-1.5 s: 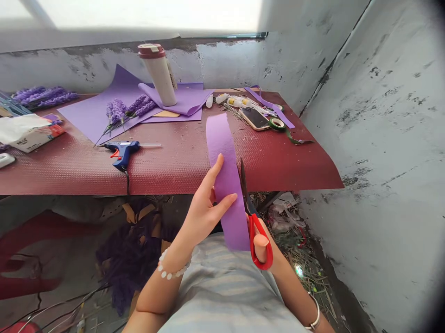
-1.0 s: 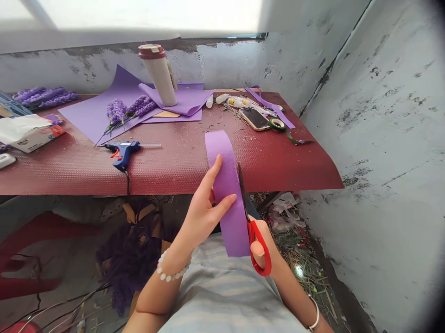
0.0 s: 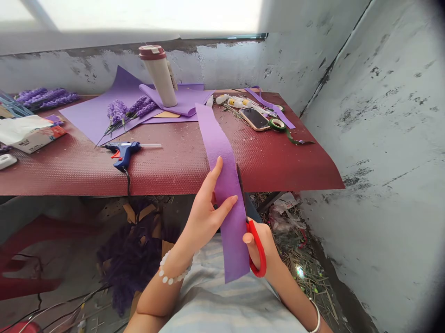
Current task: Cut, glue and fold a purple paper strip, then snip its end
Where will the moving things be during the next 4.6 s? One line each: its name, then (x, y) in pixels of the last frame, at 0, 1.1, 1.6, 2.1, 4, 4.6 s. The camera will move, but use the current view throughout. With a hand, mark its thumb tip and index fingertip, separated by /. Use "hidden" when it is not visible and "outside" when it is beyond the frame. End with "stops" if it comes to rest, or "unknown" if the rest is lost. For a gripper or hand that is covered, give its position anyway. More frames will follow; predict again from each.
purple paper strip: (227, 182) (225, 179) (224, 172) (223, 177) (223, 157) (220, 165)
red and yellow handled scissors: (247, 219) (266, 197) (244, 211) hidden (267, 197) (245, 218)
left hand: (236, 196)/(221, 158) (231, 187)/(224, 160) (230, 186)/(222, 155) (229, 187)/(221, 154) (234, 192)/(225, 160) (230, 188)/(219, 156)
right hand: (245, 239)/(245, 240) (234, 217)/(252, 219) (248, 245)/(228, 229) unknown

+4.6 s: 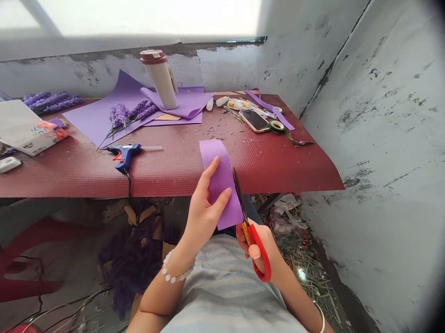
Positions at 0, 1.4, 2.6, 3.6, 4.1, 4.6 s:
purple paper strip: (220, 166) (219, 168) (226, 214) (224, 194) (226, 192) (231, 191)
red and yellow handled scissors: (245, 219) (244, 221) (257, 196) (245, 216) (246, 214) (248, 213)
left hand: (230, 189)/(219, 158) (230, 188)/(217, 159) (234, 192)/(234, 168) (226, 182)/(215, 152) (229, 180)/(216, 150) (233, 177)/(223, 145)
right hand: (257, 252)/(243, 242) (232, 232)/(241, 242) (231, 212)/(245, 215) (252, 238)/(238, 243) unknown

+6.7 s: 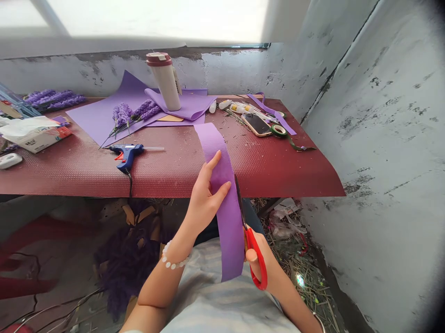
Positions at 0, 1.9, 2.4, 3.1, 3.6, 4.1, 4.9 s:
purple paper strip: (227, 197) (229, 211) (235, 216) (234, 216) (231, 222) stops
red and yellow handled scissors: (245, 225) (252, 221) (251, 218) (256, 214) (286, 186) (246, 221) (245, 219)
left hand: (229, 183)/(222, 151) (234, 188)/(221, 152) (240, 195)/(227, 156) (238, 195)/(226, 157) (239, 203)/(236, 166) (234, 198)/(229, 161) (237, 197)/(229, 161)
right hand: (249, 255)/(237, 248) (262, 256)/(239, 245) (252, 246)/(238, 238) (266, 248)/(244, 235) (249, 193)/(264, 202) (257, 242)/(224, 231) (242, 238)/(236, 239)

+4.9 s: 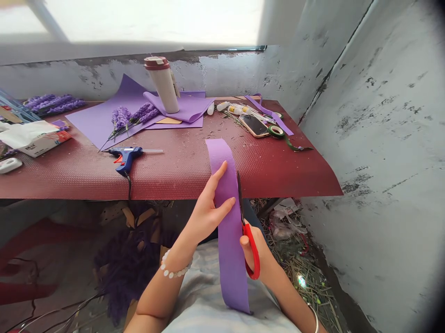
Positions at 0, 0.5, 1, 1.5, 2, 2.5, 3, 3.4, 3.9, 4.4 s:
purple paper strip: (229, 220) (230, 221) (231, 221) (230, 230) (226, 214) (227, 219) (228, 221) (228, 221) (227, 222) (233, 230)
red and yellow handled scissors: (243, 220) (243, 221) (254, 210) (257, 200) (245, 207) (243, 220) (242, 221) (242, 222) (251, 214) (249, 214)
right hand: (240, 238)/(235, 240) (234, 230)/(234, 241) (253, 225)/(241, 232) (230, 219)/(242, 221) (244, 239)/(230, 223) (241, 241)/(237, 242) (234, 229)/(240, 241) (236, 230)/(243, 245) (251, 250)/(230, 226) (249, 247)/(233, 232)

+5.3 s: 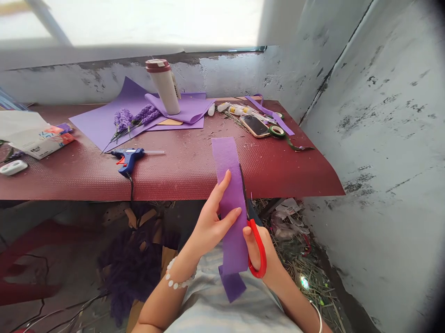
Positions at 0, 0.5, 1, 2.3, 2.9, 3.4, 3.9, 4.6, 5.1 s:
purple paper strip: (235, 237) (234, 233) (224, 232) (232, 242) (234, 246) (233, 246) (233, 240) (233, 246) (232, 252)
red and yellow handled scissors: (248, 217) (256, 200) (243, 212) hidden (246, 224) stops
left hand: (239, 209)/(230, 173) (239, 207)/(229, 172) (229, 187)/(222, 159) (233, 199)/(225, 167) (234, 203)/(229, 170) (235, 203)/(228, 171) (234, 203)/(223, 171) (236, 204)/(227, 172) (236, 205)/(228, 174)
right hand: (242, 227)/(242, 242) (235, 224)/(240, 219) (234, 237)/(233, 227) unknown

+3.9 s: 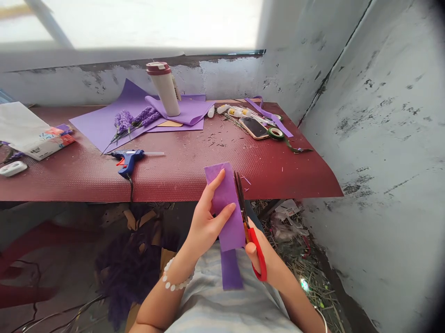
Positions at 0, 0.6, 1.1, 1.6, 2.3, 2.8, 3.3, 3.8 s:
purple paper strip: (232, 240) (232, 247) (231, 252) (231, 244) (231, 253) (231, 243) (233, 243) (236, 230)
red and yellow handled scissors: (245, 225) (245, 225) (245, 224) (248, 218) (247, 220) (251, 214) (268, 214) (269, 199)
left hand: (233, 204)/(222, 172) (235, 205)/(226, 173) (235, 206)/(227, 175) (238, 209)/(228, 176) (240, 210)/(229, 178) (240, 209)/(229, 176) (238, 207)/(226, 175) (234, 192)/(236, 185)

